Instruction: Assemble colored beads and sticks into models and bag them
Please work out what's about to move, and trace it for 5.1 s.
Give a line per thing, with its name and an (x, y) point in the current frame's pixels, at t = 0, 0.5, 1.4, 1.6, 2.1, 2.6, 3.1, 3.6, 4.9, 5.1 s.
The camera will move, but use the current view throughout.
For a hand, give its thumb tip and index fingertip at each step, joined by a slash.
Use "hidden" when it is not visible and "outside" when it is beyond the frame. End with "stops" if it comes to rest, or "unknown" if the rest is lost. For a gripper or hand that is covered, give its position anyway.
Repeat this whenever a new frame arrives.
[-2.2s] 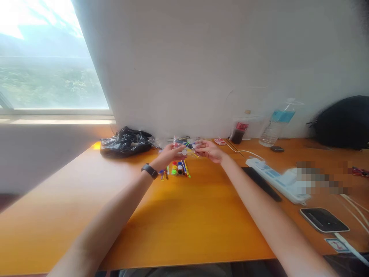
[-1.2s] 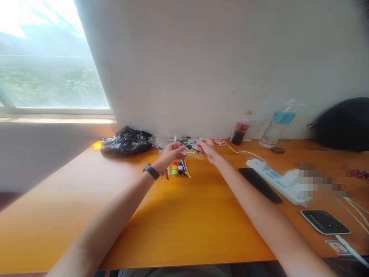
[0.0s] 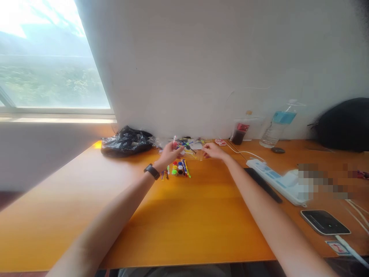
clear plastic bag: (190, 151) (192, 151) (193, 147) (194, 147) (198, 147) (170, 138) (162, 143) hidden hidden hidden
red stick: hidden hidden (188, 148) (191, 146) (198, 148) (202, 160) (209, 162) (208, 150) (198, 163) (200, 158)
neon green stick: hidden (190, 155) (203, 159) stops
left hand: (186, 146)/(182, 147) (188, 145)/(185, 154) (189, 144)/(188, 147) (189, 148)/(187, 148) (197, 145)/(193, 144) (185, 130)/(183, 127) (166, 139)/(161, 135) (195, 149)/(197, 145) (201, 165)/(201, 163) (198, 164)/(198, 163)
right hand: (199, 151)/(203, 151) (200, 158)/(201, 159) (200, 152)/(200, 152) (204, 146)/(203, 147) (206, 146)/(203, 154) (206, 158)/(203, 153) (206, 163)/(205, 164) (208, 150)/(208, 152) (198, 161)/(199, 160) (198, 160)/(199, 162)

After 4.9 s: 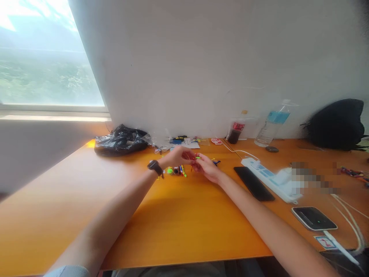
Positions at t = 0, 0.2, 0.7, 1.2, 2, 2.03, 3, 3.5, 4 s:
white stick: hidden hidden hidden (196, 161) (199, 150) (199, 150) (208, 179) (207, 174) hidden
left hand: (196, 164)/(196, 161) (193, 163)/(193, 162) (189, 162)/(190, 162) (184, 164)/(187, 165) (197, 155)/(196, 153) (197, 155)/(197, 152) (188, 164)/(190, 161) (186, 169)/(188, 167) (188, 169)/(190, 168)
right hand: (193, 160)/(194, 158) (193, 159)/(194, 161) (195, 172)/(194, 173) (199, 159)/(196, 161) (197, 152)/(200, 152) (197, 152)/(199, 152) (197, 164)/(199, 157) (208, 174)/(204, 171) (198, 166)/(197, 170)

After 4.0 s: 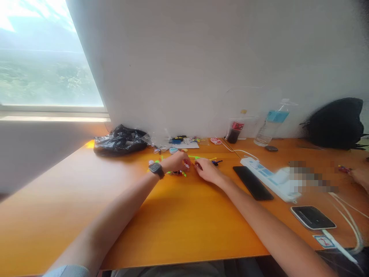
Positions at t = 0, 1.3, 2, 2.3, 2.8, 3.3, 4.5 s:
neon green stick: (197, 158) (196, 155) (197, 149) (197, 151) (197, 151) (195, 162) hidden
neon green bead: hidden (197, 156) (196, 151) (195, 156) (192, 163) (190, 170) hidden
left hand: (187, 169)/(189, 168) (185, 150)/(185, 150) (196, 152)/(198, 151) (196, 156)/(198, 154) (191, 162)/(193, 160) (191, 173)/(191, 171) (179, 173)/(182, 164)
right hand: (197, 166)/(196, 169) (201, 159)/(198, 161) (195, 153)/(197, 149) (196, 154)/(196, 152) (198, 156)/(194, 156) (198, 164)/(197, 163) (186, 168)/(183, 159)

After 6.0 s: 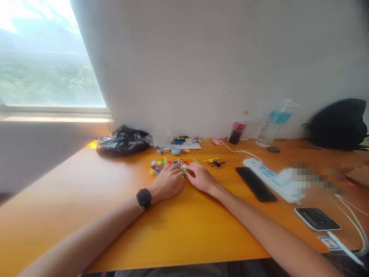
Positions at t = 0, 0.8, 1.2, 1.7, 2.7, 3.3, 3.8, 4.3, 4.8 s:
yellow stick: (210, 159) (210, 159) (210, 159) (207, 161) (196, 158) (197, 159) (200, 156) (195, 161) (199, 162)
left hand: (184, 180)/(187, 177) (166, 159)/(167, 156) (177, 174)/(181, 167) (178, 176)/(183, 164) (196, 161)/(196, 157) (198, 163)/(196, 159) (195, 162)/(193, 159) (192, 164)/(191, 161) (188, 174)/(193, 163)
right hand: (187, 172)/(184, 172) (183, 175)/(182, 163) (188, 172)/(188, 173) (212, 158)/(207, 157) (194, 158)/(196, 157) (195, 161)/(196, 158) (198, 160)/(197, 159) (199, 165)/(197, 167) (215, 159)/(207, 158)

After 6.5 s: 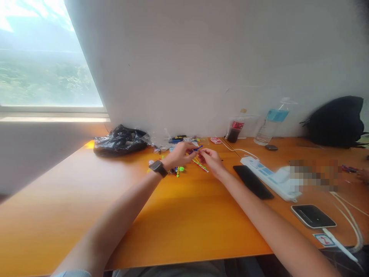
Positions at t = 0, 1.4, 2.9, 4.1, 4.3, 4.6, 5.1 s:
blue stick: (197, 149) (197, 162) (198, 169) (193, 164) (191, 168) stops
black stick: (218, 161) (218, 161) (197, 151) (193, 164) (193, 169) stops
left hand: (196, 153)/(202, 154) (192, 168)/(195, 167) (200, 157)/(199, 154) (189, 172)/(190, 169) (187, 171)/(190, 164) (188, 167)/(189, 160) (176, 148)/(177, 149)
right hand: (197, 149)/(199, 154) (196, 164)/(196, 164) (195, 154)/(196, 154) (192, 166)/(194, 168) (190, 167)/(189, 168) (196, 159)/(194, 159) (202, 146)/(198, 145)

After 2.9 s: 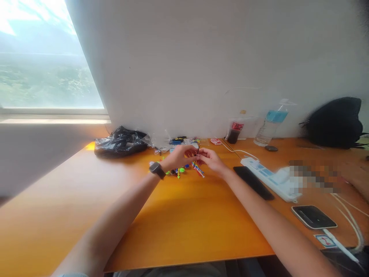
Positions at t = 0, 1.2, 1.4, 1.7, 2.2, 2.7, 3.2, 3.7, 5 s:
blue stick: (199, 170) (194, 165) (192, 169) stops
black stick: (198, 152) (194, 165) (193, 170) (193, 170) (193, 170) (193, 170) (193, 170) (193, 170) hidden
clear bag of colored sticks and beads: hidden hidden hidden hidden (203, 144) (204, 153) (205, 159) (204, 162) hidden
left hand: (200, 158)/(199, 155) (189, 173)/(190, 170) (188, 173)/(190, 165) (188, 168)/(189, 162) (177, 149)/(177, 150) (192, 149)/(187, 143) (199, 151)/(195, 152) (204, 153)/(196, 154) (197, 163)/(200, 162)
right hand: (196, 156)/(196, 155) (193, 168)/(194, 170) (190, 168)/(189, 169) (196, 160)/(194, 160) (202, 147)/(198, 146) (204, 143)/(204, 138) (213, 160)/(211, 153) (215, 156)/(216, 162) (210, 173)/(205, 165)

